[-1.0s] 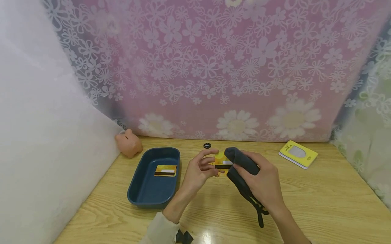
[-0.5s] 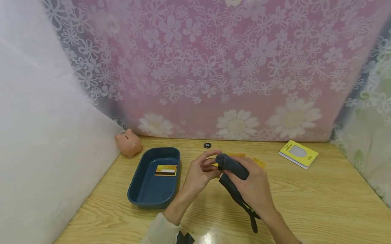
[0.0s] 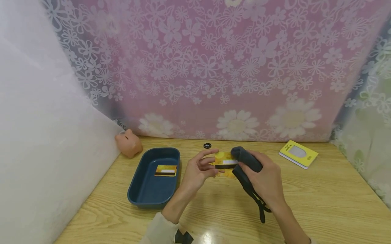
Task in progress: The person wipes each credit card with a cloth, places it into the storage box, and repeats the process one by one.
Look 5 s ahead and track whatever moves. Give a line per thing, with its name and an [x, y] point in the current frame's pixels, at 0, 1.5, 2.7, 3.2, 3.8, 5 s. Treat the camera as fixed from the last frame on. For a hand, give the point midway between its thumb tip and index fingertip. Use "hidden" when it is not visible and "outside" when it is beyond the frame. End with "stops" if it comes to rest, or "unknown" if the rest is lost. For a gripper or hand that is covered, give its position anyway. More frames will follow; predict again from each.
dark gray cloth: [246, 171] [287, 183] [301, 188] [297, 187] [287, 187] [287, 186]
gold credit card: [228, 161] [164, 160] [167, 171] stops
left hand: [222, 160] [161, 158] [163, 163] [165, 161] [200, 154] [215, 163]
right hand: [246, 158] [285, 168] [298, 172] [295, 172] [284, 172] [284, 171]

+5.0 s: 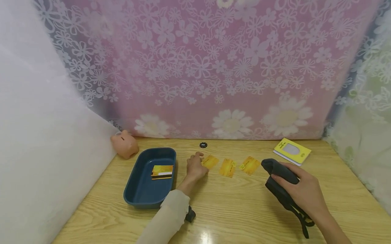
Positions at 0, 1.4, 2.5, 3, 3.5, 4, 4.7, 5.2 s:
dark gray cloth: [280, 182] [277, 179] [242, 182] [229, 184] [238, 181] [251, 177] [232, 186] [228, 190]
gold credit card: [210, 162] [211, 164] [225, 166] [225, 169] [225, 173] [222, 170] [228, 170] [230, 169]
left hand: [211, 162] [210, 163] [222, 165] [225, 170] [221, 171] [217, 169] [224, 170] [224, 171]
right hand: [277, 168] [275, 164] [238, 168] [226, 173] [236, 169] [250, 164] [230, 175] [225, 178]

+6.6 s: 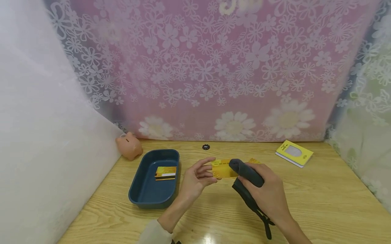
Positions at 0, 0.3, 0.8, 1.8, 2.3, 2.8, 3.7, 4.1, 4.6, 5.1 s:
dark gray cloth: [246, 184] [234, 189] [238, 187] [254, 180] [253, 180] [253, 180] [252, 180] [252, 180] [254, 179] [240, 186]
gold credit card: [225, 169] [230, 167] [229, 172] [226, 173] [222, 174] [219, 177] [223, 171] [225, 170] [224, 170] [227, 171]
right hand: [245, 171] [232, 178] [236, 175] [254, 168] [252, 167] [252, 167] [252, 167] [252, 168] [254, 166] [239, 175]

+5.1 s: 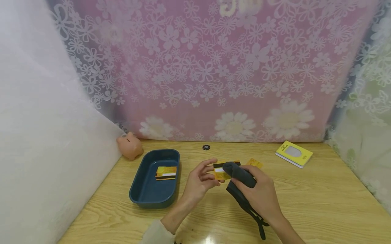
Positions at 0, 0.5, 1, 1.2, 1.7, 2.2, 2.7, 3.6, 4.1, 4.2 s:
dark gray cloth: [240, 186] [233, 189] [237, 185] [241, 183] [256, 180] [248, 183] [232, 190] [241, 184] [255, 181] [255, 180]
right hand: [239, 175] [231, 178] [237, 173] [241, 171] [256, 166] [248, 171] [231, 178] [241, 171] [254, 167] [254, 167]

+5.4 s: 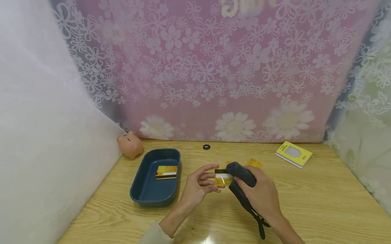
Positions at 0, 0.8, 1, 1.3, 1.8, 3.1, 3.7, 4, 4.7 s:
dark gray cloth: [242, 186] [256, 183] [263, 182] [270, 182] stops
gold credit card: [228, 178] [217, 173] [207, 169] [190, 165] [168, 163] [167, 171] [164, 175] stops
left hand: [223, 175] [210, 170] [201, 168] [185, 164] [163, 162] [164, 166] [167, 163] [171, 159] [207, 156]
right hand: [241, 174] [256, 170] [263, 170] [270, 169] stops

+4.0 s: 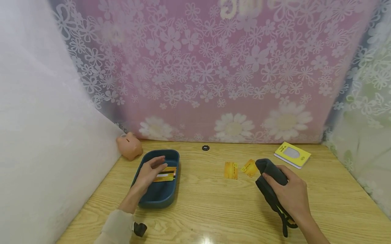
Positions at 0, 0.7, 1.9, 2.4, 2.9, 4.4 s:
dark gray cloth: [270, 183] [270, 184] [270, 182] [270, 183] [273, 183] [263, 187]
left hand: [170, 160] [206, 157] [233, 170] [229, 168] [229, 171] [225, 169]
right hand: [270, 169] [270, 169] [270, 168] [269, 169] [273, 169] [262, 173]

